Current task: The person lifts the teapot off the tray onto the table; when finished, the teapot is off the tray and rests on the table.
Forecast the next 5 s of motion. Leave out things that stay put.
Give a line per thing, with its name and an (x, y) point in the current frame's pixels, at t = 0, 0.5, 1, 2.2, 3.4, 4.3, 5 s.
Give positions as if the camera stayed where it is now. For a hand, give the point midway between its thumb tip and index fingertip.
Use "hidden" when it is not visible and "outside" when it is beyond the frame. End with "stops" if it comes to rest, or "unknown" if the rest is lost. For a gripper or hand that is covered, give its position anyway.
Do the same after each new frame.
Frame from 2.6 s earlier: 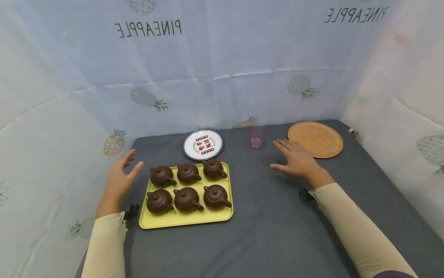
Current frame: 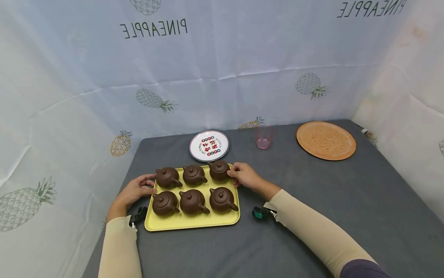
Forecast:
brown clay teapot: (219, 171) (233, 167) (246, 166) (249, 166) stops
right hand: (229, 176) (244, 172) (257, 171) (259, 171) (244, 191) (234, 207) (236, 205)

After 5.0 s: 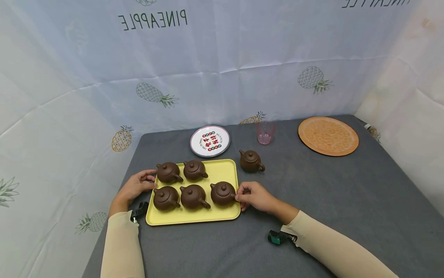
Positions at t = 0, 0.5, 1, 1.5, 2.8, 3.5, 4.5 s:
brown clay teapot: (223, 194) (228, 183) (248, 159) (267, 150) (276, 158) stops
right hand: (237, 201) (245, 189) (263, 165) (283, 157) (289, 164) (288, 163) (250, 179)

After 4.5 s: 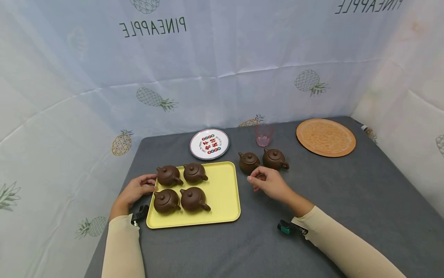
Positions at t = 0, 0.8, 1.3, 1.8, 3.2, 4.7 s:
brown clay teapot: (193, 199) (193, 199) (193, 199) (193, 199) (211, 186) (282, 145)
right hand: (249, 180) (210, 200) (202, 209) (202, 210) (224, 192) (297, 153)

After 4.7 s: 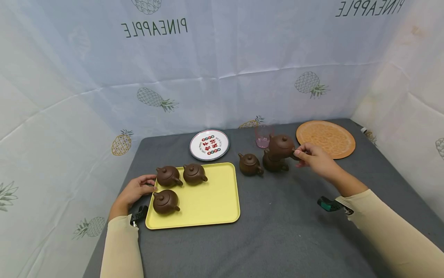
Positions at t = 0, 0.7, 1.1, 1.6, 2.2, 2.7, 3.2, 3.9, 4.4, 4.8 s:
brown clay teapot: (282, 147) (299, 152) (301, 156) stops
right hand: (297, 154) (313, 160) (315, 163) (315, 166) (315, 167) (311, 159) (267, 156) (219, 177) (205, 179) (200, 180)

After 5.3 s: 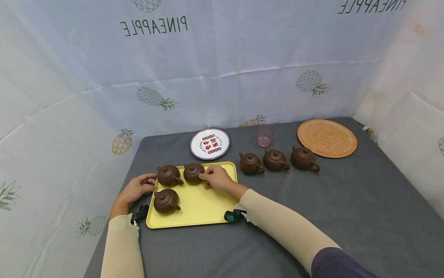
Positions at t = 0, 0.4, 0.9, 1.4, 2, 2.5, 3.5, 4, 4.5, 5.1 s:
brown clay teapot: (194, 173) (195, 173) (202, 170) (214, 171) (237, 176) (249, 186) (253, 196) stops
right hand: (200, 179) (203, 178) (213, 175) (226, 176) (251, 183) (263, 192) (268, 203) (267, 203) (262, 186) (210, 181)

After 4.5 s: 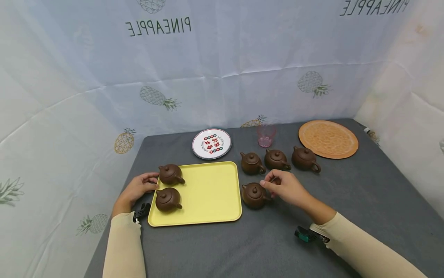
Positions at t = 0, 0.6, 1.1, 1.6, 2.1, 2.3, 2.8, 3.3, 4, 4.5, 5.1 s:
brown clay teapot: (171, 175) (171, 175) (171, 175) (171, 175) (170, 175) (170, 174) (170, 175) (174, 174) (192, 171) (213, 170) (239, 172)
right hand: (263, 185) (212, 180) (190, 177) (178, 180) (177, 182) (175, 182) (176, 182) (181, 181) (203, 176) (226, 176) (254, 178)

